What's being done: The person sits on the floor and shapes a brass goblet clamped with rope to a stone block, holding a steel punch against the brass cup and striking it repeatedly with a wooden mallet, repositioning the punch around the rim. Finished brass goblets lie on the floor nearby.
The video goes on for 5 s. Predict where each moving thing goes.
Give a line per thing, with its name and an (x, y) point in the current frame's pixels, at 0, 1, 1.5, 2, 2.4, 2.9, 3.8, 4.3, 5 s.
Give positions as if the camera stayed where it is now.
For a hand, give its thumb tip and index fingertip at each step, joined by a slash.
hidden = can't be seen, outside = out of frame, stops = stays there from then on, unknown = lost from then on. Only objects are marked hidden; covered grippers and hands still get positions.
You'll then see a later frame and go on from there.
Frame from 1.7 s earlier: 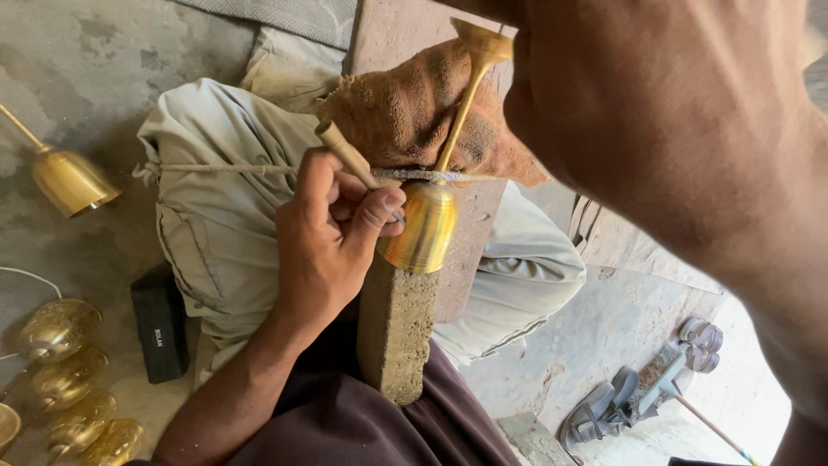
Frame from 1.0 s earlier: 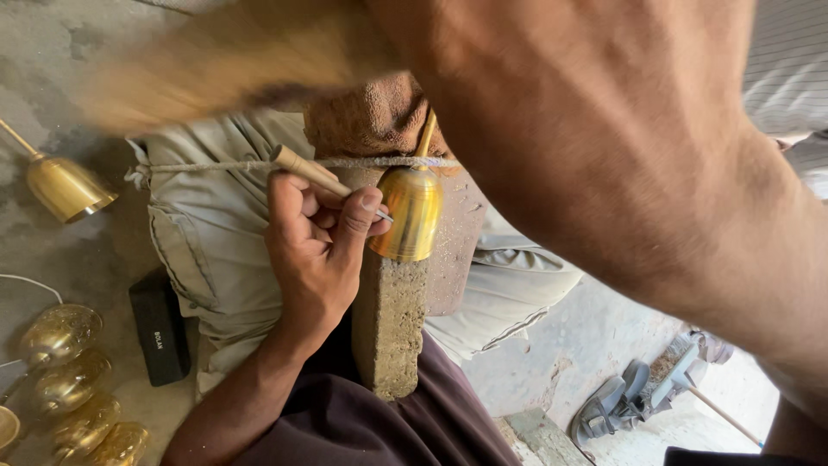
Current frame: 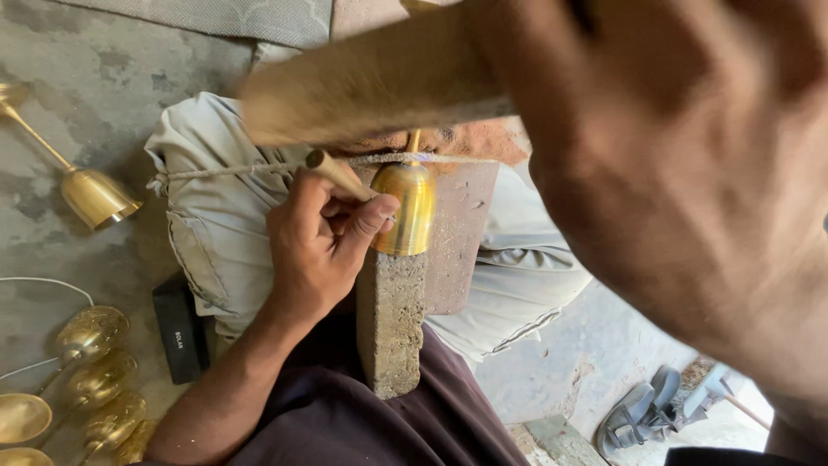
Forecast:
wooden mallet stick: (446, 67) (384, 121) (479, 188) (581, 238) (627, 219) (629, 109) (531, 28) (492, 29) (423, 31)
steel punch: (351, 185) (344, 219) (365, 238) (319, 194) (267, 144) (377, 118) (374, 132) (357, 158) (346, 193)
left hand: (387, 201)/(362, 192) (388, 222)/(354, 220) (402, 235)/(378, 225) (403, 253)/(391, 227) (325, 155)/(285, 139) (401, 152)/(389, 111) (409, 164)/(373, 150) (391, 171)/(357, 164) (390, 200)/(353, 197)
right hand: (567, 75)/(532, 21) (531, 109)/(502, 58) (534, 173)/(545, 114) (591, 187)/(587, 152) (676, 215)/(685, 170) (656, 149)/(674, 89) (602, 21)/(578, 3) (588, 1)/outside (581, 33)/(549, 11)

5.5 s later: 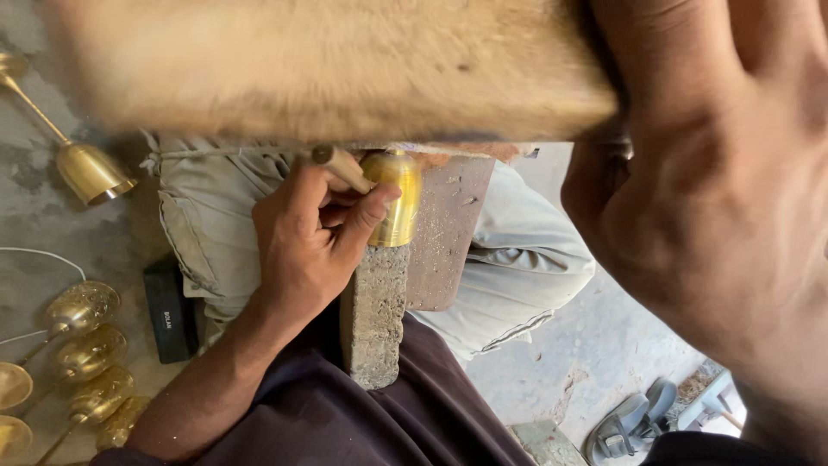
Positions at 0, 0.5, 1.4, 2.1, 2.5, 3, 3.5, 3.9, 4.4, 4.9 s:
wooden mallet stick: (492, 71) (511, 114) (522, 195) (571, 221) (594, 215) (601, 239) (585, 232) (510, 301) (484, 259) (441, 324)
steel punch: (352, 176) (363, 184) (345, 246) (329, 241) (381, 222) (459, 194) (467, 199) (323, 191) (329, 190) (320, 152)
brass goblet: (395, 162) (395, 162) (395, 162) (395, 162) (395, 162) (395, 162) (395, 162) (395, 162) (399, 148) (402, 138)
left hand: (389, 193)/(364, 185) (400, 196)/(365, 189) (391, 225)/(364, 217) (361, 227)/(344, 202) (389, 225)/(373, 222) (449, 224)/(457, 184) (454, 220)/(456, 193) (354, 213)/(332, 185) (348, 211)/(334, 181) (357, 173)/(323, 137)
right hand: (623, 104)/(598, 73) (627, 138)/(609, 106) (612, 188)/(606, 156) (622, 211)/(629, 179) (624, 227)/(643, 176) (567, 263)/(596, 236) (552, 261)/(565, 230) (491, 301)/(514, 290) (358, 242)/(412, 200) (462, 269)/(475, 250)

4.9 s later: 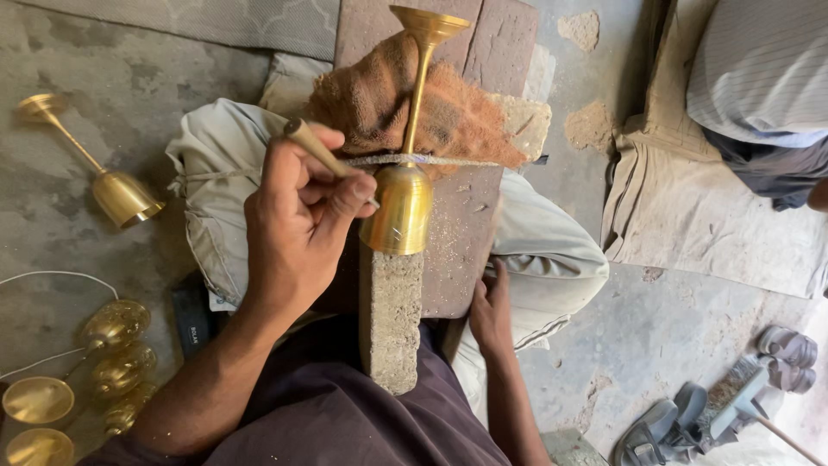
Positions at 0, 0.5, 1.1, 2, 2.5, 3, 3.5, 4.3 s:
wooden mallet stick: (458, 330) (648, 177) (537, 41) (647, 50) (631, 128) (667, 228) (638, 266) (643, 235)
steel punch: (333, 162) (362, 154) (373, 142) (405, 149) (439, 182) (349, 93) (484, 164) (470, 185)
left hand: (369, 180)/(336, 148) (395, 166)/(361, 161) (406, 152)/(374, 147) (435, 171)/(402, 166) (451, 204)/(439, 173) (390, 111)/(361, 87) (465, 190)/(477, 163) (454, 201)/(484, 163)
right hand: (477, 274)/(489, 255) (585, 252)/(661, 189) (628, 51)/outside (684, 72)/(676, 18) (684, 155)/(679, 106) (640, 260)/(677, 209) (586, 291)/(625, 261) (655, 255)/(671, 198)

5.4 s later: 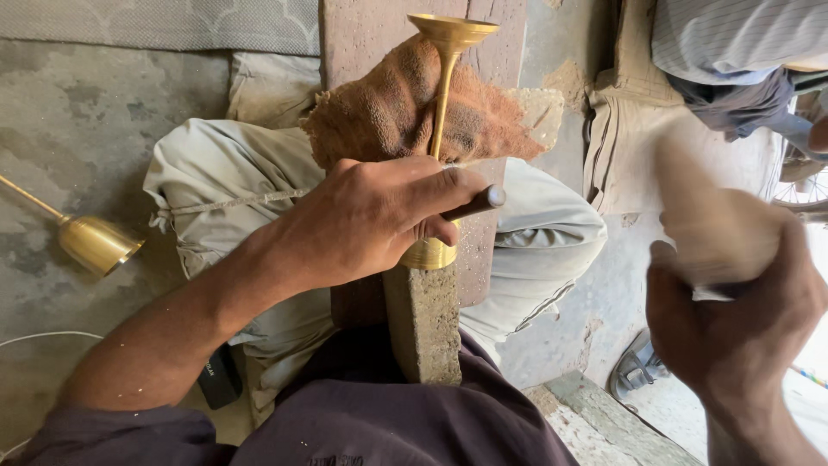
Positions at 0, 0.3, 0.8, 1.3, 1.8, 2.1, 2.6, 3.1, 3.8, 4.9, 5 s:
wooden mallet stick: (718, 233) (628, 240) (696, 155) (613, 59) (630, 70) (616, 100) (677, 129) (683, 178) (651, 168) (705, 167) (608, 205)
steel punch: (466, 207) (451, 218) (398, 179) (411, 175) (422, 181) (434, 190) (457, 193) (404, 164) (476, 158) (470, 195) (463, 206)
left hand: (458, 229)/(490, 186) (446, 228)/(488, 193) (436, 191)/(397, 189) (449, 184)/(407, 184) (459, 197)/(423, 196) (464, 207)/(428, 201) (478, 201)/(455, 183) (442, 186)/(403, 170) (478, 193)/(482, 134) (464, 220)/(495, 163) (459, 221)/(500, 167)
right hand: (670, 249)/(703, 202) (681, 256)/(679, 205) (724, 196)/(747, 150) (707, 69)/(693, 34) (698, 106)/(693, 73) (716, 135)/(697, 73) (711, 169)/(706, 133) (675, 203)/(700, 165) (627, 206)/(655, 160) (622, 217)/(657, 169) (631, 211)/(639, 174)

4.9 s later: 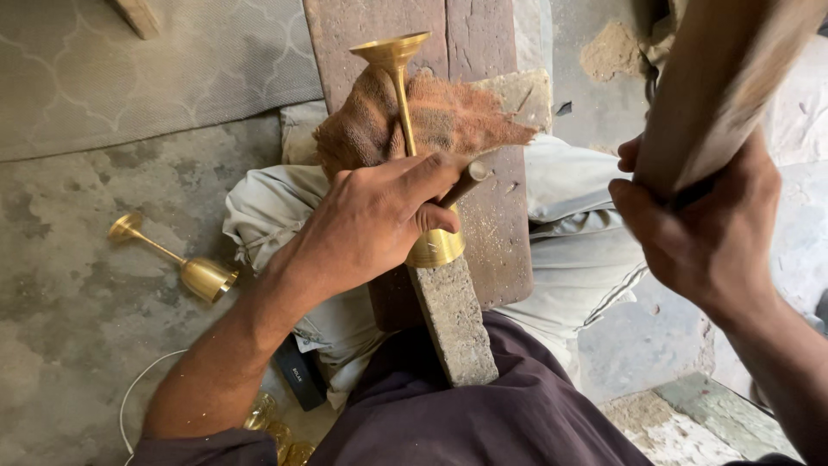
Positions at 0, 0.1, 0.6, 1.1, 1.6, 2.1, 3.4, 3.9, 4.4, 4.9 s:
wooden mallet stick: (712, 110) (623, 173) (634, 174) (679, 164) (631, 154) (597, 140) (655, 109) (442, 48) (499, 69) (596, 49)
steel punch: (455, 192) (455, 203) (445, 210) (461, 165) (496, 180) (469, 180) (364, 193) (370, 203) (397, 211) (425, 213)
left hand: (459, 216)/(469, 157) (459, 218)/(479, 159) (434, 224)/(464, 181) (478, 192)/(456, 157) (467, 180)/(498, 156) (468, 202)/(468, 163) (396, 202)/(365, 189) (404, 207)/(376, 206) (428, 219)/(400, 209) (450, 233)/(422, 209)
right hand: (626, 184)/(658, 124) (655, 175)/(647, 133) (678, 189)/(669, 140) (698, 202)/(705, 144) (653, 180)/(655, 136) (655, 152)/(622, 119) (670, 135)/(685, 88) (540, 23)/(483, 17) (547, 33)/(500, 23) (641, 78)/(594, 49)

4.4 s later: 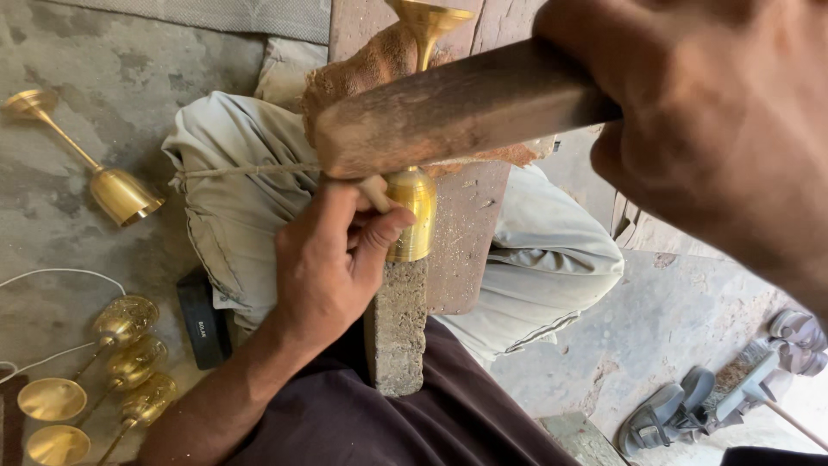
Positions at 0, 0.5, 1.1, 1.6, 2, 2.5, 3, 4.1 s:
wooden mallet stick: (537, 91) (629, 108) (663, 192) (611, 166) (605, 164) (570, 205) (612, 176) (583, 201)
steel punch: (379, 197) (406, 207) (462, 182) (459, 184) (392, 207) (425, 197) (458, 188) (478, 177)
left hand: (409, 215)/(382, 195) (425, 236)/(404, 202) (469, 217)/(459, 172) (467, 204)/(465, 166) (421, 220)/(390, 199) (402, 233)/(377, 228) (459, 216)/(452, 177) (472, 215)/(468, 172)
right hand: (595, 74)/(557, 46) (656, 151)/(631, 108) (696, 222)/(706, 188) (648, 177)/(642, 145) (660, 198)/(669, 137) (662, 196)/(660, 144) (655, 192)/(642, 161) (613, 233)/(606, 196)

